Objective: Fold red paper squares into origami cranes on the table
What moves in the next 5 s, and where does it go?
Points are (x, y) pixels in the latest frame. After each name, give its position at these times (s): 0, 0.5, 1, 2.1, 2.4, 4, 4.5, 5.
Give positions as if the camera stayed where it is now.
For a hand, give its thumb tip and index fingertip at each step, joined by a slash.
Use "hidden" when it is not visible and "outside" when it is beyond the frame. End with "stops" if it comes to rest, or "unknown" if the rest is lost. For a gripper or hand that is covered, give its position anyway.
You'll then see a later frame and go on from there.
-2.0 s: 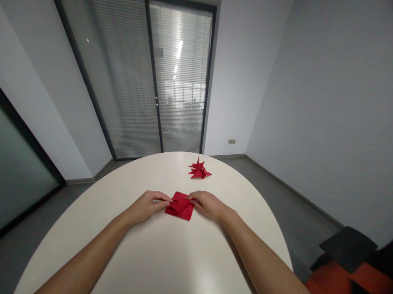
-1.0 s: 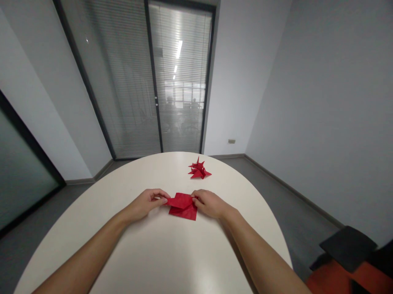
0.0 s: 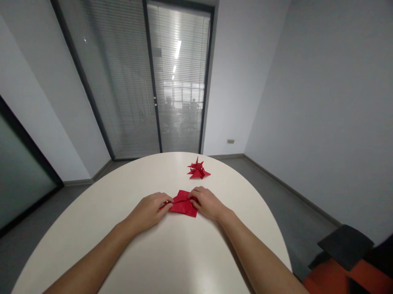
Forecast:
left hand: (171, 204)/(174, 206) (176, 211)/(184, 202) (176, 211)/(176, 198) (174, 206)/(179, 201) (172, 201)/(176, 199) (179, 212)/(186, 205) (178, 218)/(182, 205) (177, 208)/(178, 211)
right hand: (193, 200)/(189, 200) (179, 214)/(178, 197) (182, 217)/(182, 195) (185, 200)/(184, 206) (182, 208)/(179, 201) (192, 193)/(191, 189) (186, 206)/(178, 203) (188, 207)/(188, 208)

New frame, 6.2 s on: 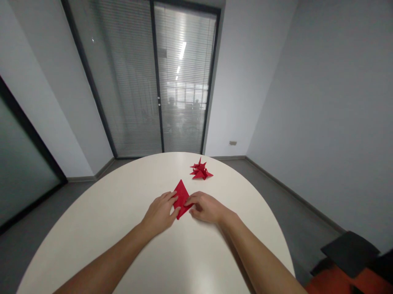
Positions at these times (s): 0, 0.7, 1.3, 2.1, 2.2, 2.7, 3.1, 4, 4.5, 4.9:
left hand: (178, 207)/(180, 198) (179, 209)/(186, 204) (177, 217)/(183, 216) (184, 217)/(192, 208) (184, 220)/(193, 208) (179, 222)/(188, 221) (181, 208)/(188, 197) (175, 205)/(181, 199) (176, 199)/(177, 199) (178, 200)/(176, 201)
right hand: (193, 211)/(183, 207) (195, 204)/(186, 203) (193, 202)/(187, 197) (191, 202)/(191, 200) (191, 201)/(191, 200) (191, 201)/(190, 199) (189, 203)/(190, 199) (198, 198)/(196, 198) (193, 197)/(194, 197) (190, 196)/(192, 196)

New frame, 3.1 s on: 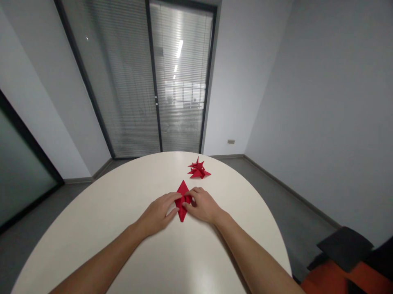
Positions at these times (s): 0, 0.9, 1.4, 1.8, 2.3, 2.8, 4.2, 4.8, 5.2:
folded red origami paper: (183, 201) (181, 202) (182, 205) (183, 206) (183, 206) (182, 205) (179, 209) stops
left hand: (178, 208)/(184, 198) (171, 205)/(177, 200) (173, 199)/(173, 200) (174, 200)/(173, 201) (171, 206)/(177, 195) (172, 199)/(173, 198) (171, 191)/(172, 190) stops
right hand: (185, 203)/(186, 199) (194, 198)/(192, 198) (189, 197)/(190, 197) (187, 196)/(189, 196) (191, 200)/(185, 195) (187, 194)/(186, 192) (181, 195)/(183, 196) (185, 201)/(184, 198) (183, 198)/(183, 197)

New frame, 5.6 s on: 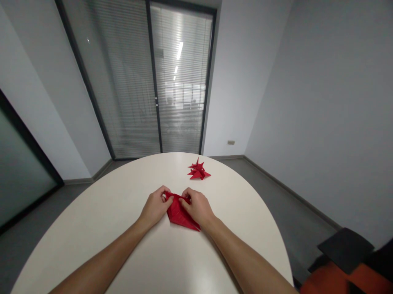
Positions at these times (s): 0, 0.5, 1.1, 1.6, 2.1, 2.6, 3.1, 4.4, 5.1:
folded red origami paper: (180, 211) (178, 210) (176, 207) (177, 206) (178, 205) (177, 204) (177, 204) (180, 203) (180, 203)
left hand: (172, 197)/(172, 198) (169, 192)/(170, 193) (168, 191)/(169, 192) (170, 194)/(167, 193) (163, 200)/(167, 201) (163, 197)/(169, 195) (171, 208)/(170, 195) (177, 213)/(176, 198) (174, 208)/(176, 209)
right hand: (183, 200)/(183, 199) (182, 202)/(182, 200) (178, 218)/(179, 193) (187, 212)/(180, 194) (188, 211)/(178, 197) (181, 212)/(178, 197) (178, 215)/(177, 198) (189, 212)/(184, 207) (193, 204)/(187, 205)

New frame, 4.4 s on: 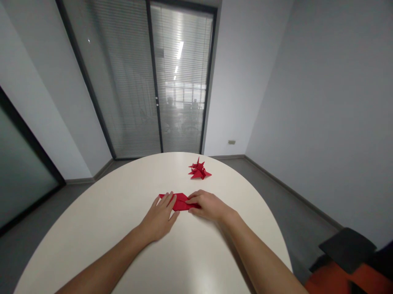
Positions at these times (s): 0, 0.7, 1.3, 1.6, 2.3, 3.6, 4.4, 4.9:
left hand: (178, 212)/(177, 197) (175, 207)/(177, 208) (176, 205)/(178, 207) (173, 205)/(178, 204) (175, 216)/(186, 217) (173, 206)/(175, 209) (174, 201)/(173, 204) (175, 205)/(180, 203)
right hand: (190, 210)/(185, 205) (194, 203)/(188, 204) (189, 204)/(189, 208) (191, 203)/(183, 201) (184, 208)/(180, 207) (187, 209)/(186, 210) (180, 208)/(177, 200) (179, 212)/(180, 196)

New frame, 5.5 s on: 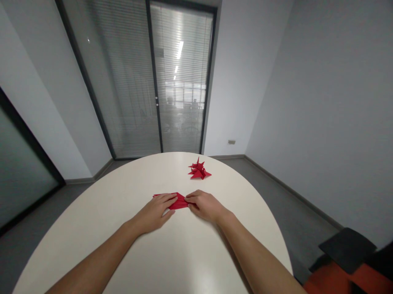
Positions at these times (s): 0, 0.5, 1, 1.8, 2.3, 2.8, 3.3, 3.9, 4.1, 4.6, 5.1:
left hand: (174, 210)/(181, 198) (174, 209)/(180, 197) (172, 199)/(175, 201) (174, 199)/(171, 206) (170, 195)/(166, 206) (183, 214)/(185, 199) (179, 208)/(186, 200) (177, 205)/(182, 203) (177, 204)/(182, 204) (174, 202)/(182, 199) (173, 205)/(182, 204)
right hand: (190, 204)/(183, 202) (192, 198)/(187, 199) (189, 205)/(184, 200) (190, 192)/(188, 199) (188, 196)/(184, 197) (192, 195)/(190, 194) (187, 203)/(182, 202) (189, 203)/(187, 205) (192, 201)/(190, 206) (193, 201)/(187, 201) (194, 202)/(186, 202)

